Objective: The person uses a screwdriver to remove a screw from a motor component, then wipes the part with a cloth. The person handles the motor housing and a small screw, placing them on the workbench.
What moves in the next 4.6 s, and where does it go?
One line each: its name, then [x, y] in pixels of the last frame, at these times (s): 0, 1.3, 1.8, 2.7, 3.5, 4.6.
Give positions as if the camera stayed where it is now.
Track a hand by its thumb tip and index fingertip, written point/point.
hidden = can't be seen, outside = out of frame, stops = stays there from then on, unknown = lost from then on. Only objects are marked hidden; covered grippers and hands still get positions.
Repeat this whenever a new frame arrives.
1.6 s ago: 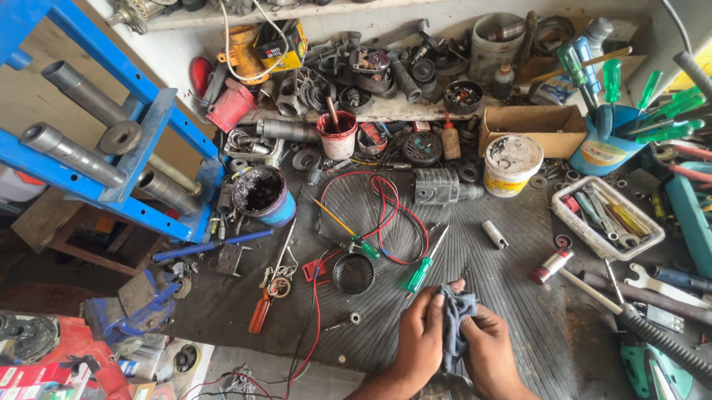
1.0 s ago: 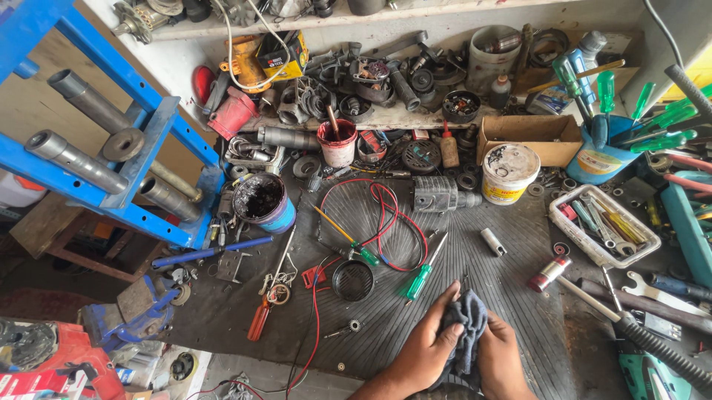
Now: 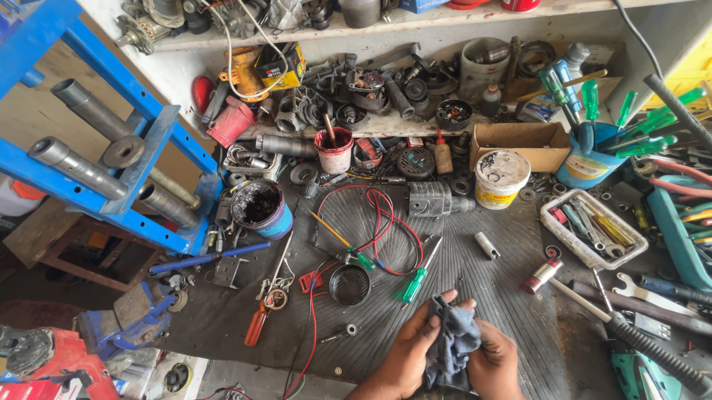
blue-grey cloth: [452, 344] [414, 351] [419, 359] [452, 341] [426, 328] [234, 345]
round metal bearing with stem: hidden hidden hidden hidden [453, 320] [488, 269]
left hand: [437, 318]/[455, 295] [410, 351]/[413, 334] [414, 361]/[406, 344] [442, 333]/[442, 318] [385, 300]/[409, 293] [244, 309]/[249, 290]
right hand: [463, 333]/[455, 318] [418, 332]/[415, 322] [424, 337]/[419, 320] [450, 325]/[450, 304] [481, 304]/[445, 305] [415, 310]/[409, 297]

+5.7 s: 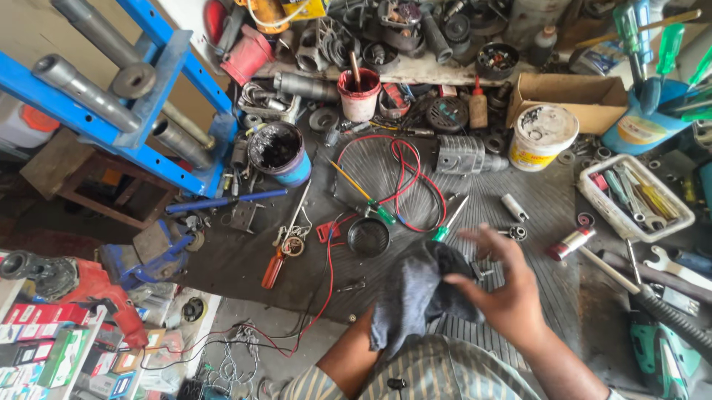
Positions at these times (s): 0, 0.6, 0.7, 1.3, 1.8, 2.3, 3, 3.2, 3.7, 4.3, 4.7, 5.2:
blue-grey cloth: [414, 291] [433, 296] [433, 289] [451, 309] [460, 300] [446, 304] [436, 292] [398, 285] [302, 268] [316, 272] [427, 295] [449, 293]
small metal ring: hidden hidden hidden hidden [469, 273] hidden hidden hidden [534, 251] stops
short dark metal shaft: [350, 287] [350, 287] [350, 287] [350, 287] [350, 287] [350, 287] [350, 287] [350, 287] [350, 287] [370, 285] [444, 264] hidden
left hand: [436, 271]/[446, 262] [444, 277]/[454, 271] [441, 274]/[451, 269] [448, 286]/[457, 284] [456, 284]/[461, 282] [451, 279]/[456, 278] [454, 283]/[459, 281] [415, 273]/[419, 269] [312, 225]/[313, 217] [336, 245]/[336, 233] [434, 278]/[437, 271] [453, 281]/[463, 271]
right hand: [454, 276]/[478, 227] [440, 307]/[424, 293] [457, 280]/[445, 271] [462, 304]/[448, 293] [482, 282]/[471, 260] [462, 284]/[455, 278] [487, 261]/[458, 262] [495, 266]/[486, 245] [420, 279]/[411, 258] [379, 287]/[379, 272] [448, 275]/[446, 258] [476, 263]/[474, 258]

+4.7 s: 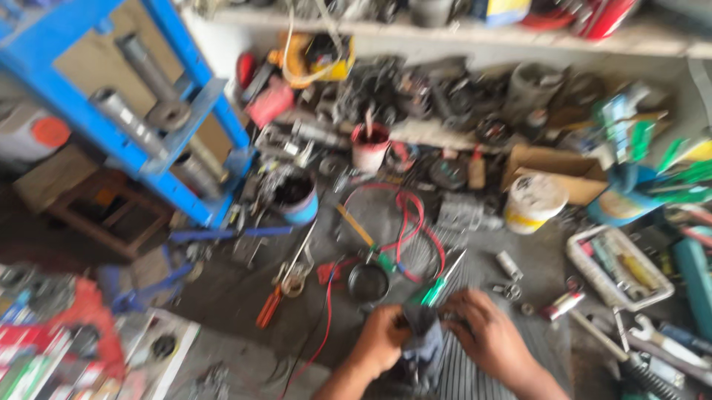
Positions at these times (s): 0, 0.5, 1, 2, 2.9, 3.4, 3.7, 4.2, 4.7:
blue-grey cloth: [422, 347] [443, 346] [442, 325] [498, 311] [498, 311] [487, 318] [484, 320] [485, 330] [485, 327]
left hand: [430, 330]/[433, 322] [448, 334]/[458, 325] [468, 310]/[477, 299] [494, 286]/[507, 276] [493, 284]/[495, 280] [493, 297]/[501, 283] [490, 300]/[494, 289] [489, 310]/[494, 299] [472, 295]/[481, 281]
right hand: [444, 327]/[443, 309] [470, 317]/[469, 312] [454, 305]/[454, 296] [513, 284]/[507, 269] [506, 283]/[501, 272] [487, 300]/[483, 280] [489, 290]/[486, 282] [478, 311]/[480, 295] [515, 311]/[503, 301]

